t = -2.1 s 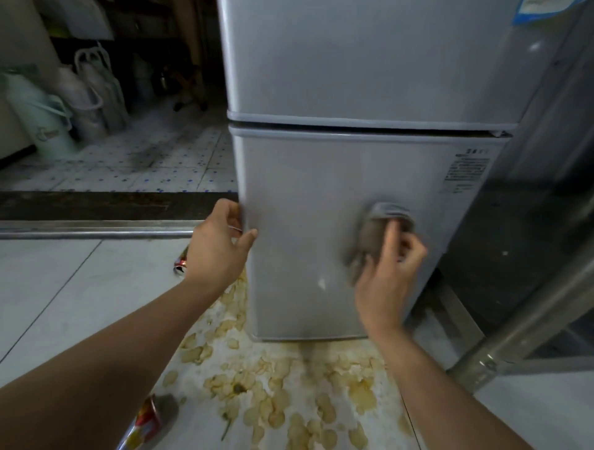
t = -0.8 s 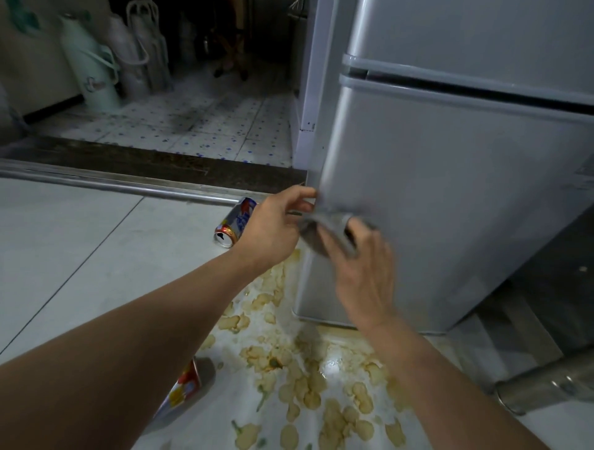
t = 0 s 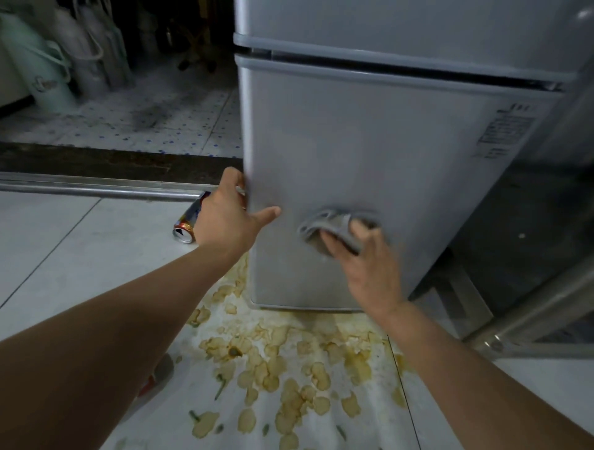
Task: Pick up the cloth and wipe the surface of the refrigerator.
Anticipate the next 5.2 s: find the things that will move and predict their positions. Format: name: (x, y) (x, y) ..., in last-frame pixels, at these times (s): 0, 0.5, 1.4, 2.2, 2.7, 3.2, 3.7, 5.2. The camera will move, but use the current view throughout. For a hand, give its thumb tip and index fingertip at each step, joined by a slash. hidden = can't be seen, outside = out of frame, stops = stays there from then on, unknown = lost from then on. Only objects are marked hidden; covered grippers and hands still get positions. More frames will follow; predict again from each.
gray cleaning cloth: (338, 230) (388, 236) (423, 256) (301, 254) (293, 253) (274, 239) (278, 275) (360, 296)
left hand: (281, 206)/(247, 187) (280, 207)/(246, 188) (278, 230)/(246, 210) (266, 243)/(249, 234) (252, 241)/(252, 234) (259, 210)/(248, 219) (259, 225)/(253, 225) (264, 255)/(252, 252)
right hand: (351, 247)/(325, 223) (394, 252)/(380, 228) (409, 268)/(431, 250) (294, 277)/(300, 252) (301, 270)/(286, 246) (285, 250)/(263, 230) (276, 287)/(258, 270) (373, 312)/(350, 296)

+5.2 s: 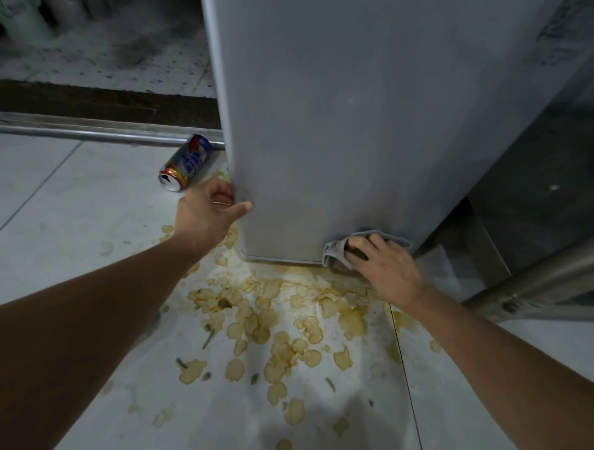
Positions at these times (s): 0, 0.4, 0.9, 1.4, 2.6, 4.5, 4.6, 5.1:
gray cleaning cloth: (360, 251) (392, 242) (410, 249) (373, 254) (254, 247) (376, 268) (381, 268) (408, 256)
left hand: (251, 200)/(237, 197) (250, 202)/(237, 203) (253, 215)/(238, 215) (252, 213)/(237, 215) (211, 234)/(236, 217) (242, 214)/(238, 214) (239, 208)/(234, 207) (344, 212)/(344, 192)
right hand: (372, 268)/(349, 250) (396, 257)/(392, 236) (407, 256)/(417, 244) (345, 263)/(370, 254) (245, 259)/(261, 245) (387, 271)/(383, 271) (387, 273)/(388, 271) (415, 257)/(433, 247)

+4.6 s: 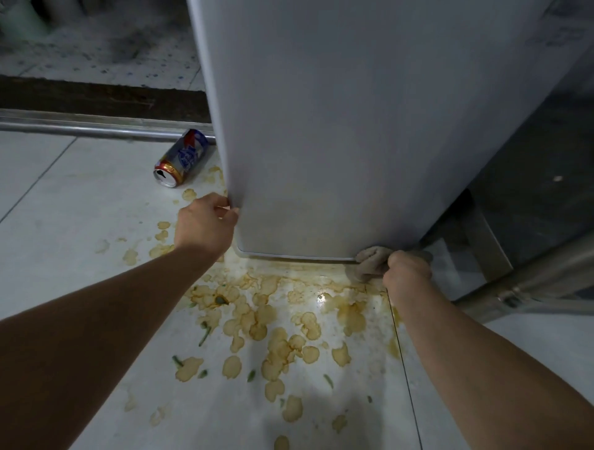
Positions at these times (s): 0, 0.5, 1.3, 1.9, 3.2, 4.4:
gray cleaning cloth: (381, 263) (408, 251) (426, 228) (520, 117) hidden hidden
left hand: (233, 203)/(229, 202) (340, 205)/(340, 185) (413, 158)/(427, 153) outside unknown
right hand: (386, 268)/(387, 266) (414, 252)/(434, 242) (431, 223)/(442, 195) (547, 83)/(567, 57) unknown

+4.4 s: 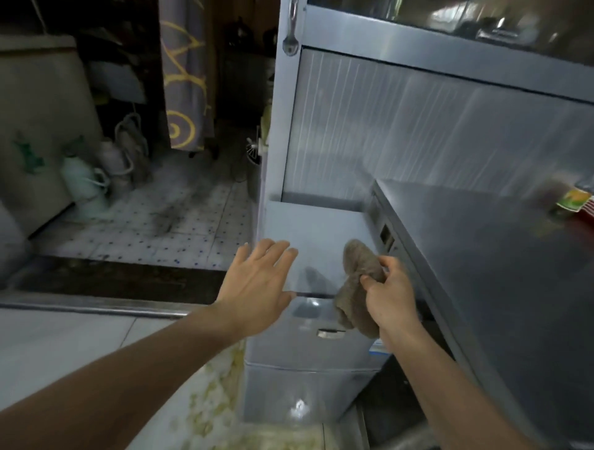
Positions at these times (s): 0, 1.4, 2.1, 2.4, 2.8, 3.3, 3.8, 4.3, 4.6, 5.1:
gray cleaning cloth: (358, 288) (161, 209) (233, 200) (234, 199) (263, 195) (267, 203) (266, 209) (264, 242) (263, 242) (264, 287)
left hand: (298, 287)/(297, 244) (10, 134)/(55, 110) (189, 152)/(215, 143) (219, 170)/(241, 163) (241, 184)/(262, 175) (244, 195)/(264, 185) (250, 195)/(266, 188) (257, 222)/(271, 217) (265, 228)/(272, 217) (263, 245)/(269, 231)
right hand: (364, 267)/(365, 255) (174, 185)/(194, 182) (245, 192)/(263, 192) (239, 200)/(252, 195) (261, 195)/(271, 195) (259, 210)/(272, 203) (263, 214)/(269, 208) (263, 245)/(269, 239) (262, 246)/(269, 235) (256, 297)/(266, 286)

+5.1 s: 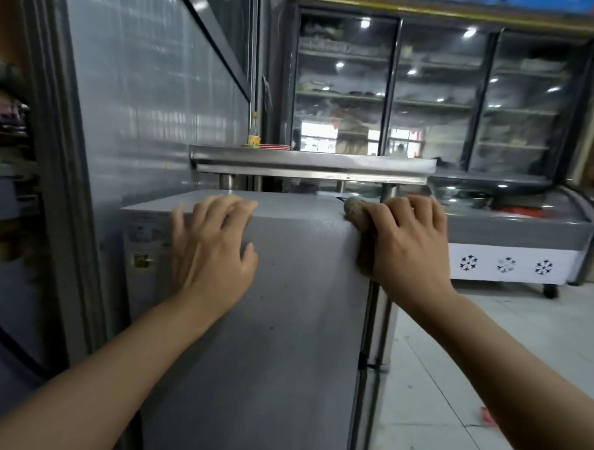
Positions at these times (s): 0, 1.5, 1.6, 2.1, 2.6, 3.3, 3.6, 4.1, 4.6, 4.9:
gray cleaning cloth: (362, 232) (271, 283) (262, 326) (218, 302) (183, 301) (161, 363) (181, 294) (243, 357) (289, 385) (343, 287)
left hand: (245, 247)/(245, 210) (200, 319)/(203, 260) (195, 325)/(200, 262) (166, 336)/(163, 270) (142, 346)/(142, 284) (120, 383)/(111, 335) (140, 379)/(144, 315) (174, 393)/(184, 325) (221, 399)/(211, 337) (252, 403)/(257, 339)
right hand: (384, 235)/(378, 211) (275, 318)/(261, 286) (272, 352)/(250, 324) (226, 332)/(208, 302) (197, 333)/(170, 305) (168, 397)/(144, 375) (207, 320)/(186, 290) (262, 368)/(239, 352) (312, 402)/(286, 382) (361, 304)/(350, 280)

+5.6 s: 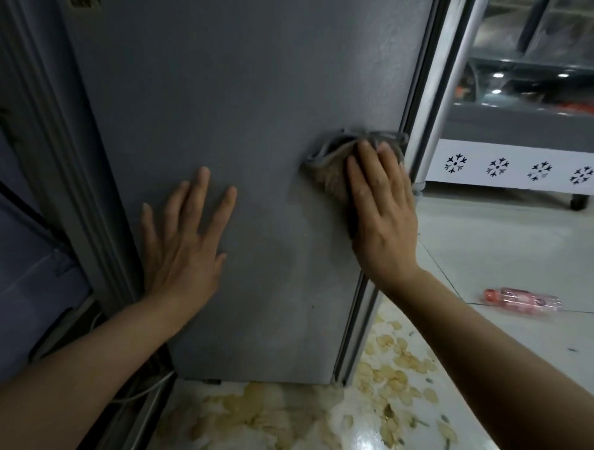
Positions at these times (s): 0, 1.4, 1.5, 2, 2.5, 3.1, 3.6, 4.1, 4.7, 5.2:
gray cleaning cloth: (351, 172) (188, 255) (182, 251) (144, 241) (145, 256) (191, 214) (243, 253) (281, 301) (327, 279) (321, 346)
left hand: (221, 259)/(227, 186) (135, 270)/(144, 199) (130, 269)/(130, 198) (106, 293)/(88, 224) (102, 316)/(88, 252) (147, 318)/(155, 251) (167, 317)/(183, 250) (211, 311)/(220, 251) (209, 321)/(222, 258) (207, 344)/(227, 289)
right hand: (358, 191)/(356, 155) (209, 274)/(186, 251) (205, 264)/(183, 240) (168, 252)/(145, 230) (159, 272)/(135, 253) (211, 228)/(190, 197) (265, 256)/(248, 242) (296, 297)/(287, 287) (344, 281)/(336, 271) (333, 352)/(315, 341)

